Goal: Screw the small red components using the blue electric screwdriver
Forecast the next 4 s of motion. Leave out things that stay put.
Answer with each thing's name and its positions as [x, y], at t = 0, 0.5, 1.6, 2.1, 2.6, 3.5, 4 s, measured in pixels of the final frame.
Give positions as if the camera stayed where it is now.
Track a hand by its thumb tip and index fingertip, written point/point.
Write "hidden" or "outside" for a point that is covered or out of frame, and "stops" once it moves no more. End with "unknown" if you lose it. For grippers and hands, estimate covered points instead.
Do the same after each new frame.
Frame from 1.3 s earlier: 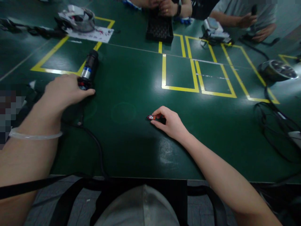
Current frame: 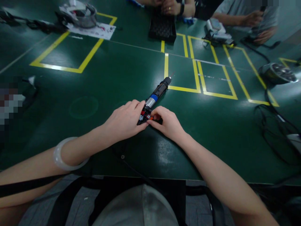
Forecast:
blue and black electric screwdriver: [153, 99] [153, 99] [146, 93] [95, 67] [89, 65] [75, 60] [75, 60]
small red component: [150, 117] [148, 117] [136, 108] [91, 81] [85, 78] [71, 71] [141, 113]
left hand: [147, 121]/[145, 106] [147, 121]/[146, 107] [140, 110]/[131, 99] [102, 85]/[85, 79] unknown
right hand: [150, 121]/[153, 119] [150, 121]/[151, 119] [162, 116]/[160, 115] [163, 116]/[160, 115] [162, 117]/[160, 116] [162, 116]/[159, 116] [156, 119]/[155, 117]

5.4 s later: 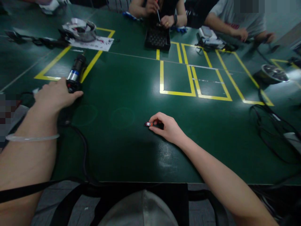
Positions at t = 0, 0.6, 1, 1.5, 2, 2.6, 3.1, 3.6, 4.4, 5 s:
blue and black electric screwdriver: [75, 73] [77, 75] [102, 82] [140, 99] [148, 105] [148, 105] [147, 105] [111, 82] [75, 73] [75, 73]
small red component: [150, 124] [149, 123] [150, 121] [148, 122] [148, 123] [146, 123] [142, 120] [109, 96] [76, 86] [85, 79]
left hand: [91, 97]/[69, 85] [88, 93]/[69, 86] [109, 100]/[96, 92] [138, 120]/[136, 103] [144, 127]/[145, 109] [148, 127]/[146, 108] [145, 123]/[143, 108] [115, 98]/[105, 93] [88, 87]/[71, 80] [91, 85]/[84, 79]
right hand: [151, 128]/[150, 125] [151, 126]/[151, 124] [151, 125]/[151, 122] [150, 125]/[150, 123] [150, 126]/[151, 124] [151, 126]/[150, 123] [155, 124]/[152, 122] [157, 122]/[154, 120] stops

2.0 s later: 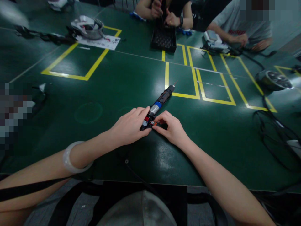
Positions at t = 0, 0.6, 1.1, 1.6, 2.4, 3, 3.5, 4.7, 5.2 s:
blue and black electric screwdriver: [157, 105] [157, 106] [157, 105] [119, 81] [86, 70] [86, 70] [86, 70] [86, 70] [84, 72]
small red component: [153, 123] [151, 123] [147, 121] [114, 95] [83, 84] [92, 77] [147, 122] [156, 122] [157, 122]
left hand: [149, 128]/[150, 109] [153, 127]/[151, 109] [150, 123]/[148, 109] [121, 97]/[110, 91] [95, 85]/[78, 77] [98, 83]/[91, 77] [149, 127]/[145, 124] unknown
right hand: [155, 126]/[156, 125] [156, 126]/[155, 124] [160, 125]/[157, 122] [162, 123]/[159, 121] [162, 123]/[159, 122] [161, 123]/[159, 122] [152, 131]/[153, 125] [157, 125]/[158, 123] [157, 125]/[158, 123]

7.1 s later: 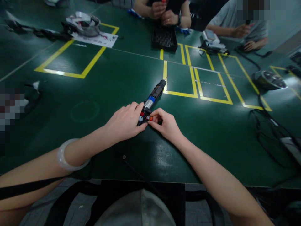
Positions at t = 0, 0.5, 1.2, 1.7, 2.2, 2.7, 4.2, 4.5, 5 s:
blue and black electric screwdriver: [151, 100] [151, 100] [148, 98] [110, 77] [82, 69] stops
small red component: [149, 118] [147, 117] [140, 113] [105, 91] [79, 83] [82, 84] [151, 122] stops
left hand: [145, 122]/[143, 106] [147, 120]/[142, 108] [142, 115]/[136, 104] [112, 92]/[99, 84] [88, 81]/[69, 72] [92, 82]/[80, 80] [142, 117]/[143, 105] [97, 82]/[81, 65] [94, 84]/[72, 82]
right hand: [149, 122]/[152, 119] [152, 122]/[149, 121] [155, 124]/[152, 121] [157, 122]/[154, 122] [157, 122]/[154, 122] [157, 122]/[154, 122] [153, 126]/[153, 123] stops

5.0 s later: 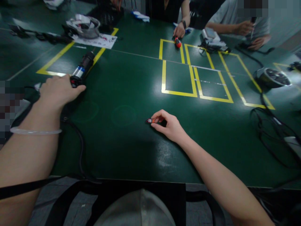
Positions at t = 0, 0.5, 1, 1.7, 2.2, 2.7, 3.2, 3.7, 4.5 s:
blue and black electric screwdriver: [80, 70] [91, 74] [133, 90] [150, 99] [149, 100] [148, 100] [148, 100] [148, 99] [100, 69]
small red component: [150, 121] [150, 121] [150, 120] [150, 119] [148, 118] [146, 117] [145, 118] [146, 116] [98, 83]
left hand: [92, 85]/[72, 83] [101, 92]/[86, 85] [134, 111]/[124, 102] [145, 121]/[143, 107] [145, 121]/[142, 107] [145, 121]/[142, 108] [145, 121]/[142, 108] [147, 118]/[138, 110] [104, 83]/[89, 77]
right hand: [152, 125]/[152, 122] [152, 124]/[152, 121] [152, 123]/[153, 120] [151, 123]/[153, 120] [149, 122]/[151, 120] [147, 122]/[151, 118] [146, 119]/[149, 118] [151, 118]/[151, 117] [152, 117]/[151, 117]

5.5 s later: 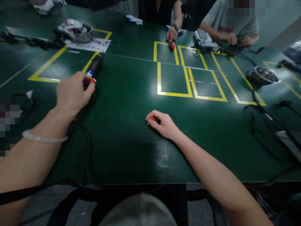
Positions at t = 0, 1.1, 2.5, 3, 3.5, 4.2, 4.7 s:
blue and black electric screwdriver: [91, 70] [91, 70] [92, 75] [123, 90] [142, 102] stops
small red component: [91, 80] [142, 122] [144, 119] [145, 118] [145, 119] [143, 120] [142, 119]
left hand: [96, 84]/[91, 80] [141, 125]/[140, 120] [97, 92]/[85, 85] [127, 110]/[118, 100] [143, 125]/[138, 113] stops
right hand: [148, 121]/[147, 122] [143, 127]/[145, 122] [145, 124]/[146, 119] [146, 122]/[148, 118] [147, 123]/[148, 120] [147, 123]/[145, 123] [146, 121]/[145, 123]

